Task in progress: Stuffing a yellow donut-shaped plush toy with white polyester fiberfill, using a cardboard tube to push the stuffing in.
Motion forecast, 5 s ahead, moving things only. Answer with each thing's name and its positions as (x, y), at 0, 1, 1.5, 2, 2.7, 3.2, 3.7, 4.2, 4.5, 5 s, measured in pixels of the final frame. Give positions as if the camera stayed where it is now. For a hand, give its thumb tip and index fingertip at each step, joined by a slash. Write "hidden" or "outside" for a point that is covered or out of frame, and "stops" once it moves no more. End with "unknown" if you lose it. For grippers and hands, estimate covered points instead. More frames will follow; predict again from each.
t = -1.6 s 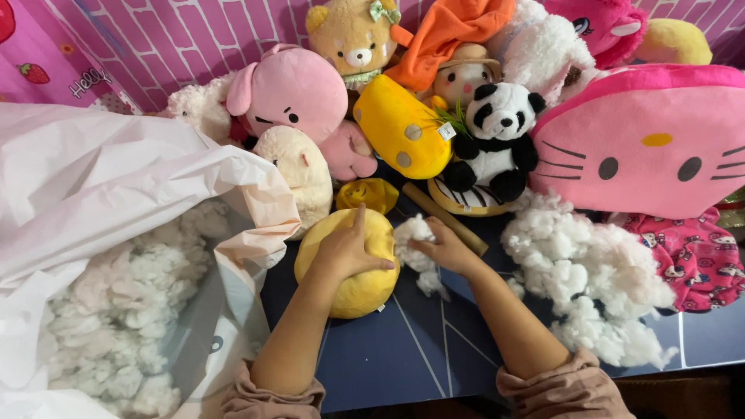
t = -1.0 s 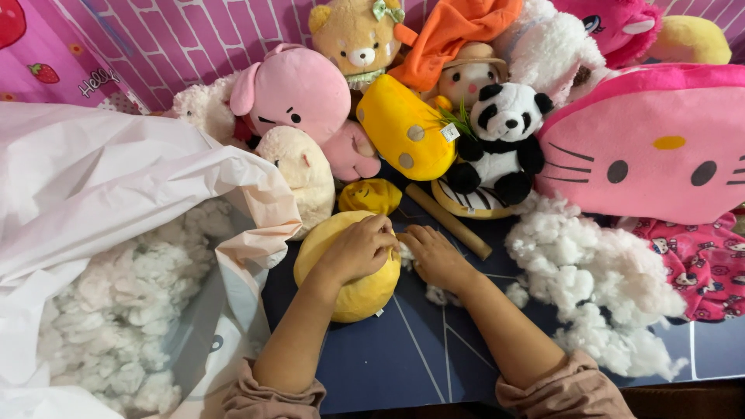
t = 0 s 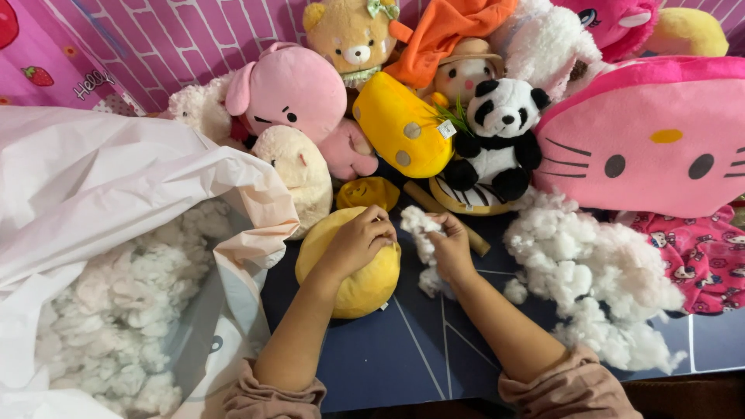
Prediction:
handful of white fiberfill: (419, 230) (398, 247) (410, 244) (398, 246) (401, 252) (409, 247) (415, 240) (410, 232) (403, 236) (403, 239)
right hand: (423, 233)/(433, 228) (388, 281)/(404, 274) (417, 245)/(421, 234) (392, 260)/(401, 243) (404, 267)/(388, 250) (401, 266)/(399, 250) (408, 251)/(418, 231) (403, 242)/(405, 227) (397, 247)/(401, 245) (379, 283)/(379, 270)

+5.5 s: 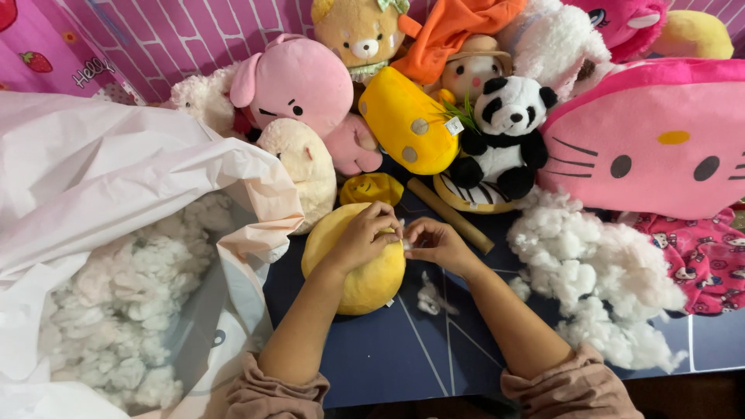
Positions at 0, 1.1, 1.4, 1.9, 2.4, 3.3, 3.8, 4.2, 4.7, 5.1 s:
small wisp of white fiberfill: (431, 298) (431, 298) (431, 298) (431, 298) (431, 298) (425, 292) (421, 229) (410, 244) hidden hidden
left hand: (400, 239)/(396, 237) (398, 239)/(396, 237) (398, 235)/(397, 230) (386, 216)/(389, 211) (384, 216)/(390, 213) (401, 256)/(368, 246) (403, 260)/(365, 251) (406, 261)/(367, 251) (401, 282)/(366, 264) (401, 292)/(370, 267)
right hand: (400, 258)/(406, 241) (398, 243)/(399, 235) (398, 268)/(389, 256) (388, 287)/(400, 268) (388, 292)/(389, 266) (426, 314)/(416, 283) (416, 225)/(419, 213) (409, 243)/(401, 239) (411, 256)/(419, 226) (397, 259)/(405, 206)

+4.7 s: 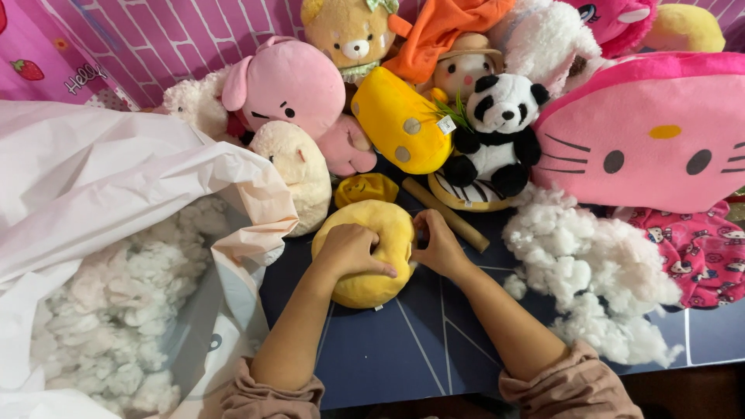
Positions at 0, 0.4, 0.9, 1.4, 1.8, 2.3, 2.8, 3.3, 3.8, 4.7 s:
yellow donut plush with pink sprinkled icing: (364, 254) (363, 255) (365, 256) (363, 256) (363, 255) (365, 255) (365, 258) (373, 270) stops
left hand: (398, 279)/(363, 263) (398, 289)/(367, 265) (389, 285)/(358, 263) (389, 287)/(363, 266) (391, 287)/(365, 267) (392, 287)/(363, 266) (393, 286)/(364, 271) (386, 233)/(372, 203) (378, 266)/(373, 213) (368, 242)/(364, 240)
right hand: (408, 253)/(416, 223) (394, 257)/(401, 204) (407, 272)/(403, 208) (397, 262)/(395, 216) (408, 245)/(400, 217) (393, 261)/(394, 207) (411, 246)/(397, 217) (403, 251)/(393, 223) (399, 245)/(393, 227) (402, 248)/(389, 230)

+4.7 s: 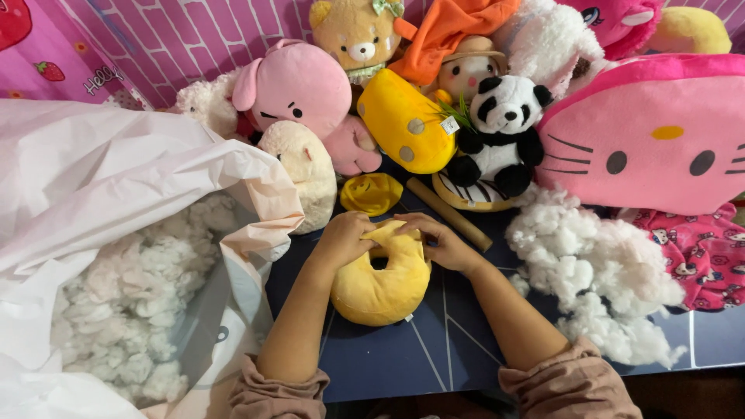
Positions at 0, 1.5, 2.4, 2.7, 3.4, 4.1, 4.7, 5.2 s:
yellow donut plush with pink sprinkled icing: (380, 270) (384, 278) (392, 253) (399, 223) (394, 216) (386, 223) (374, 235) (373, 235)
left hand: (375, 243)/(371, 241) (378, 254)/(379, 238) (369, 234)/(356, 185) (367, 234)/(369, 210) (355, 231)/(337, 190) (395, 238)/(382, 208) (398, 256)/(388, 229) (399, 258)/(391, 226)
right hand: (409, 250)/(396, 232) (402, 253)/(397, 235) (414, 239)/(420, 209) (434, 222)/(449, 197) (424, 240)/(433, 198) (424, 228)/(416, 215) (426, 244)/(410, 198) (416, 250)/(399, 218)

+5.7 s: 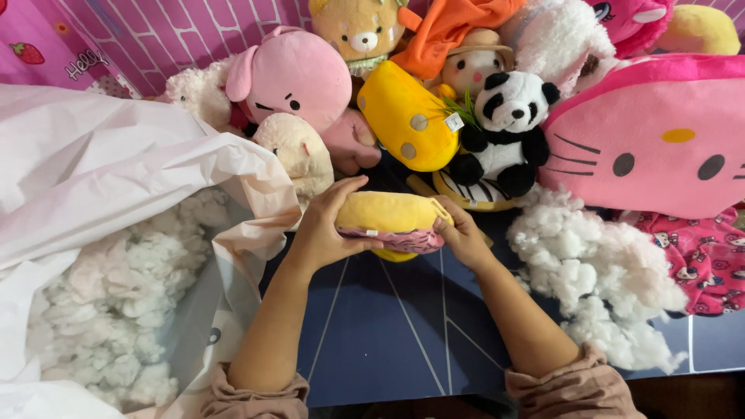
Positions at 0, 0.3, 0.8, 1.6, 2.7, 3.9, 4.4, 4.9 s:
yellow donut plush with pink sprinkled icing: (392, 221) (402, 233) (405, 234) (394, 207) (401, 212) (407, 201) (395, 193) (413, 187)
left hand: (385, 249)/(369, 177) (391, 223)/(367, 202) (377, 227)/(373, 197) (412, 252)/(386, 202) (424, 265)/(398, 210) (385, 218)/(347, 177) (376, 206)/(354, 189) (406, 228)/(386, 203)
right hand: (431, 219)/(421, 211) (455, 218)/(428, 199) (461, 195)/(446, 217) (442, 218)/(410, 202) (414, 228)/(413, 233) (425, 220)/(436, 181) (446, 216)/(437, 182) (440, 206)/(445, 192)

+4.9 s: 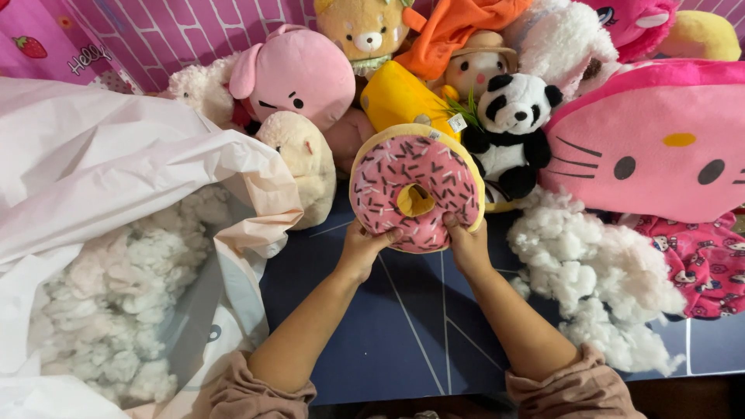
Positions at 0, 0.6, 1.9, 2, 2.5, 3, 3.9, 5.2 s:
yellow donut plush with pink sprinkled icing: (417, 190) (418, 181) (422, 181) (411, 186) (397, 201) (384, 216) (387, 213) (402, 232)
left hand: (409, 230)/(388, 205) (388, 239)/(375, 183) (363, 217)/(371, 189) (362, 220)/(368, 188) (301, 214)/(369, 184) (333, 208)/(368, 196) (337, 211)/(375, 198) (389, 229)/(365, 179)
right hand: (443, 209)/(449, 196) (445, 211)/(444, 191) (430, 224)/(431, 201) (425, 225)/(424, 204) (408, 242)/(406, 221) (382, 263)/(386, 241) (404, 249)/(398, 234) (426, 241)/(434, 200)

